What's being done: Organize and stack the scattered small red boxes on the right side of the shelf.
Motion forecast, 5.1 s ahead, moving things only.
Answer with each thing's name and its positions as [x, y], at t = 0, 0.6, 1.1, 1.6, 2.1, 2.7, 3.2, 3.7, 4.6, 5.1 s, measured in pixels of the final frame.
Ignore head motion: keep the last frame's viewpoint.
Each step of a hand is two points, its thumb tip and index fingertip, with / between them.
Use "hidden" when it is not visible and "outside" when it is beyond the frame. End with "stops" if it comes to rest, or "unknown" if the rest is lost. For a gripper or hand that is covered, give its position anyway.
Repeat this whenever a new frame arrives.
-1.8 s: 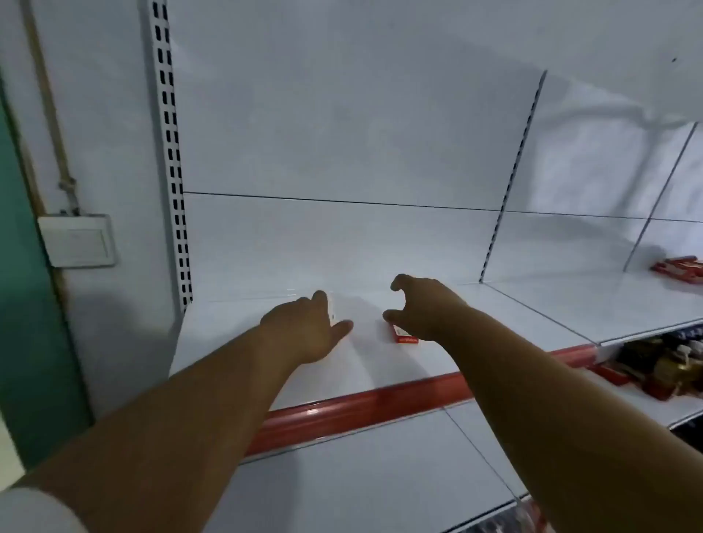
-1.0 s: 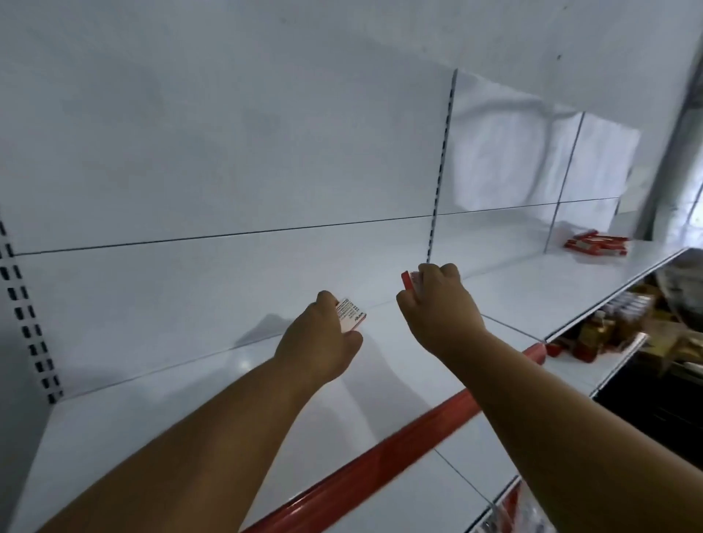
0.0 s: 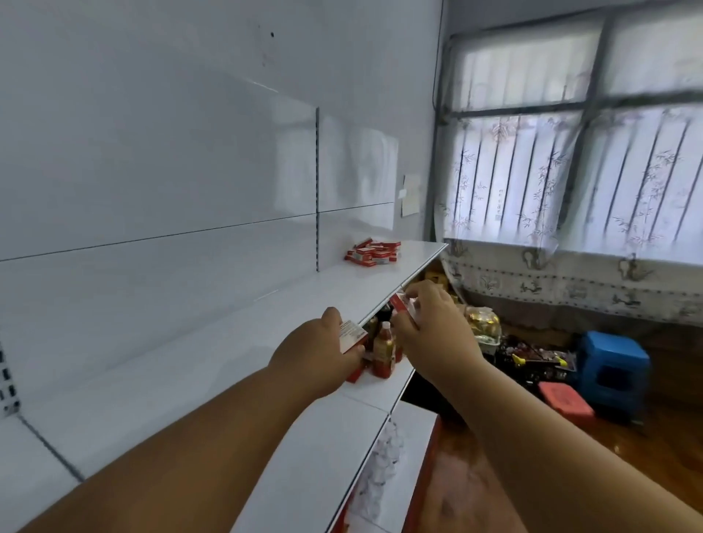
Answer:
small red staple box: [351, 335] [454, 273] [444, 251] [420, 233] [394, 237] [396, 239] [394, 232] [392, 225] [408, 218] [411, 221]
small red staple box: [403, 304] [478, 258] [460, 238] [428, 226] [393, 237] [394, 236] hidden hidden [392, 238] [392, 238]
small red staple box: hidden hidden hidden hidden hidden hidden [384, 244] [382, 243] [398, 221] [409, 223]
left hand: [366, 342]/[342, 321] [464, 277]/[449, 262] [452, 252]/[440, 247] [424, 233]/[415, 230] [397, 238]/[388, 233] [400, 242]/[385, 232] [387, 246]/[378, 242] [388, 244]/[376, 239] [394, 223]/[392, 218] [404, 222]/[402, 218]
right hand: [397, 304]/[405, 287] [475, 256]/[480, 248] [458, 237]/[460, 231] [427, 225]/[427, 221] [394, 236]/[390, 232] [397, 234]/[391, 230] [389, 237]/[386, 240] [391, 220]/[387, 222] [406, 224]/[403, 217] [411, 225]/[408, 221]

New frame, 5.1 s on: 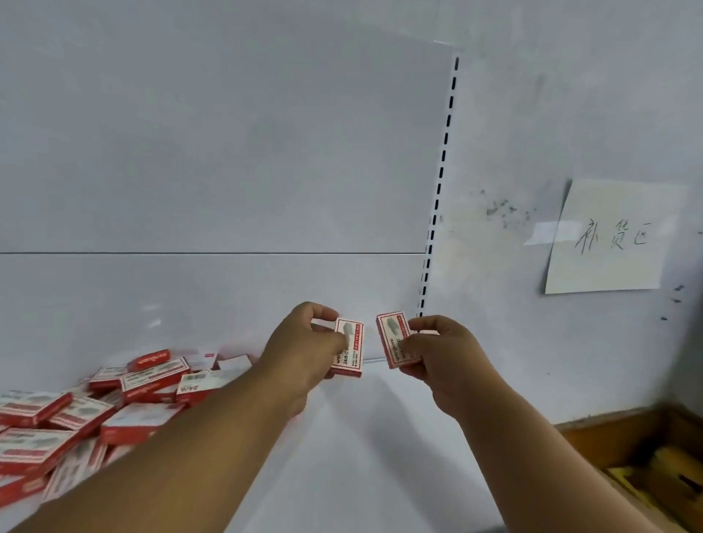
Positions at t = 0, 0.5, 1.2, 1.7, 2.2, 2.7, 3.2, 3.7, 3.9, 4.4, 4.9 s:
small red staple box: [397, 339] [411, 371] stops
small red staple box: [347, 346] [389, 368] stops
small red staple box: [27, 407] [27, 407] [27, 407] [44, 400] [50, 393] outside [59, 373] [345, 367] [403, 381] [408, 404] hidden
small red staple box: hidden hidden [34, 448] [34, 448] [18, 444] outside [90, 380] [393, 363] [439, 382] [440, 402] [442, 400]
left hand: [340, 336]/[339, 317] [378, 365]/[382, 356] [313, 342]/[318, 329] outside [6, 426]/[30, 384] outside [22, 374]/[12, 356] [333, 373]/[335, 337] [398, 388]/[397, 360] [420, 399]/[397, 374] [320, 400]/[310, 376]
right hand: [406, 348]/[405, 332] [411, 358]/[421, 360] [339, 330]/[348, 329] [21, 397]/[36, 384] [2, 458]/[34, 407] outside [108, 368]/[85, 348] [400, 357]/[400, 338] [445, 370]/[437, 363] [445, 383]/[437, 373] [330, 381]/[328, 373]

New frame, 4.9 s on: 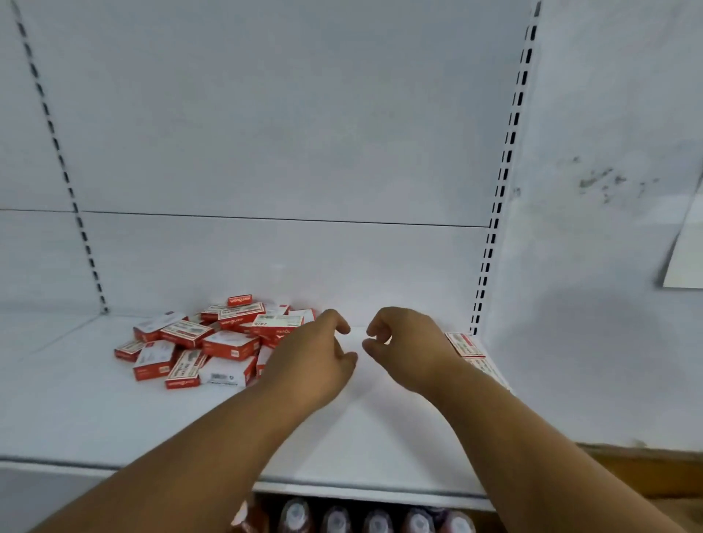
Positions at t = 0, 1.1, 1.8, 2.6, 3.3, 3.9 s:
small red staple box: [272, 324] [335, 298] [439, 330] [438, 338] stops
small red staple box: hidden [375, 312] [463, 321] [459, 340] stops
small red staple box: hidden hidden [281, 327] [281, 327] [273, 322] [245, 296]
small red staple box: hidden hidden [287, 343] [287, 343] [279, 338] [272, 334]
left hand: [356, 349]/[350, 328] [325, 304]/[327, 299] [429, 322]/[433, 326] [427, 326]/[422, 330] [247, 316]/[269, 298] [233, 304]/[230, 286]
right hand: [368, 336]/[368, 329] [380, 308]/[371, 302] [465, 311]/[467, 308] [468, 321]/[459, 312] [266, 332]/[281, 318] [264, 339]/[286, 324]

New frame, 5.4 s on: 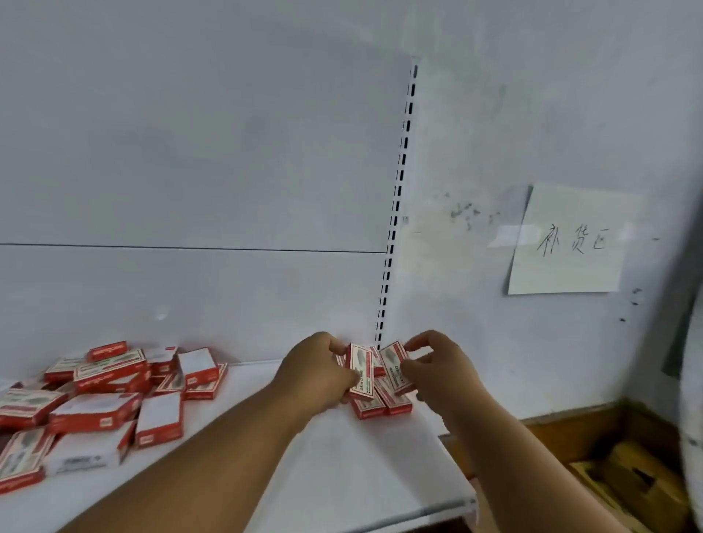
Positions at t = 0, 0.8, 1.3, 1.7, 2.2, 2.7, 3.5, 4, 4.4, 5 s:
small red staple box: [360, 370] [365, 388] stops
small red staple box: [397, 367] [393, 392] [391, 383] stops
white-topped red box: [199, 366] [199, 366] [199, 366] [190, 360] [147, 342] [133, 345] [124, 328] outside outside outside
white-topped red box: [160, 418] [160, 418] [160, 418] [160, 418] [160, 418] [181, 420] [177, 333] outside outside outside
left hand: [355, 375]/[349, 354] [349, 373]/[339, 373] [171, 388]/[176, 381] [153, 379]/[159, 367] [106, 344]/[100, 307] [101, 347]/[91, 322] [70, 319]/[88, 328] outside outside outside
right hand: [401, 360]/[403, 353] [369, 354]/[374, 349] [212, 363]/[218, 364] [180, 360]/[207, 356] [146, 383]/[172, 355] [186, 403]/[205, 384] [182, 337]/[169, 337] outside/[15, 308] outside outside

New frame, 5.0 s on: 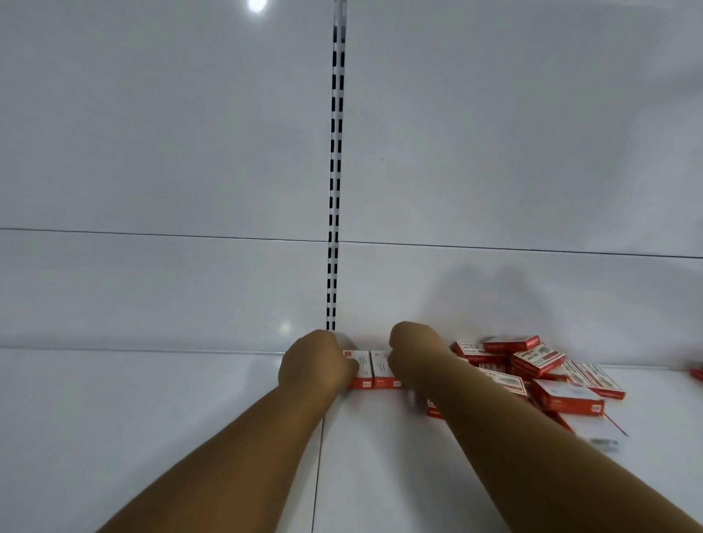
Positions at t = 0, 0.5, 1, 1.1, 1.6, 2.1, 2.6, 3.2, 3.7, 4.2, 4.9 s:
small red staple box: [443, 406] [443, 406] [447, 412] [443, 406] [425, 374] [447, 339] [665, 366] outside outside stops
small red staple box: [491, 383] [491, 383] [488, 380] [490, 379] [489, 354] [506, 338] outside outside outside stops
left hand: [352, 361]/[352, 363] [413, 353]/[418, 345] [469, 401]/[449, 372] [469, 410]/[438, 369] [438, 387]/[422, 345] [458, 379]/[449, 323] [663, 368]/[647, 352] outside outside [702, 356]/[688, 359] [460, 366]/[454, 348]
right hand: [395, 352]/[397, 351] [464, 328]/[449, 323] [490, 381]/[483, 365] [492, 384]/[485, 369] [481, 365]/[471, 337] [490, 353]/[488, 328] outside/[689, 350] outside outside [696, 340]/[681, 331] [509, 382]/[494, 368]

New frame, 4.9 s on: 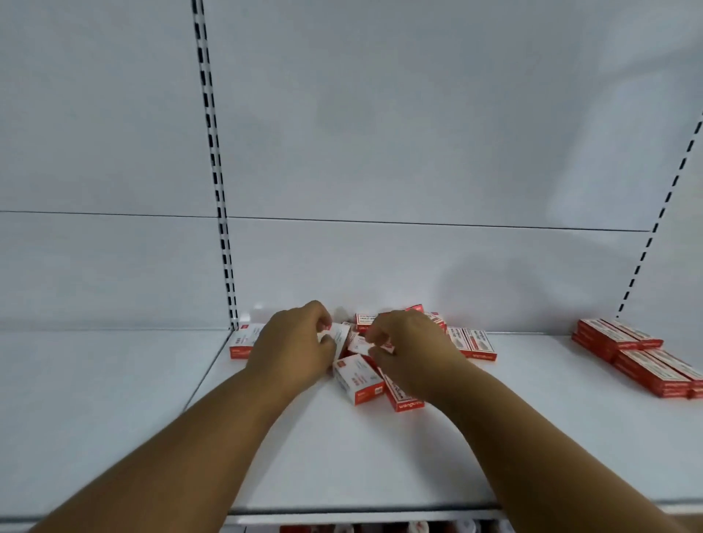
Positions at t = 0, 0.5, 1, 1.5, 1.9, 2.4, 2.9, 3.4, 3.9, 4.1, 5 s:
white-topped red box: [335, 340] [329, 337] [292, 300] [249, 317] [249, 325] stops
white-topped red box: [358, 378] [348, 374] [334, 297] [278, 319] [278, 325] stops
white-topped red box: [361, 345] [361, 345] [361, 345] [361, 345] [361, 345] [371, 346] [381, 346] [371, 338] [331, 298] [318, 290] [252, 369]
white-topped red box: [437, 357] [437, 357] [437, 357] [437, 357] [437, 357] [437, 357] [427, 357] [421, 334] [372, 306] [355, 319] [278, 367]
left hand: [332, 332]/[330, 316] [339, 345]/[318, 318] [283, 306]/[269, 275] [240, 311]/[234, 303] [243, 317]/[236, 319] [309, 326]/[309, 314] [380, 351]/[384, 325] [397, 356]/[375, 326] [332, 295]/[328, 276] [314, 288]/[312, 267] [248, 348]/[232, 345]
right hand: [369, 344]/[362, 332] [333, 384]/[349, 360] [331, 294]/[342, 274] [285, 306]/[292, 295] [281, 309]/[294, 306] [319, 298]/[318, 298] [420, 344]/[428, 336] [408, 351]/[418, 322] [374, 306]/[386, 285] [356, 323]/[360, 304] [285, 344]/[290, 347]

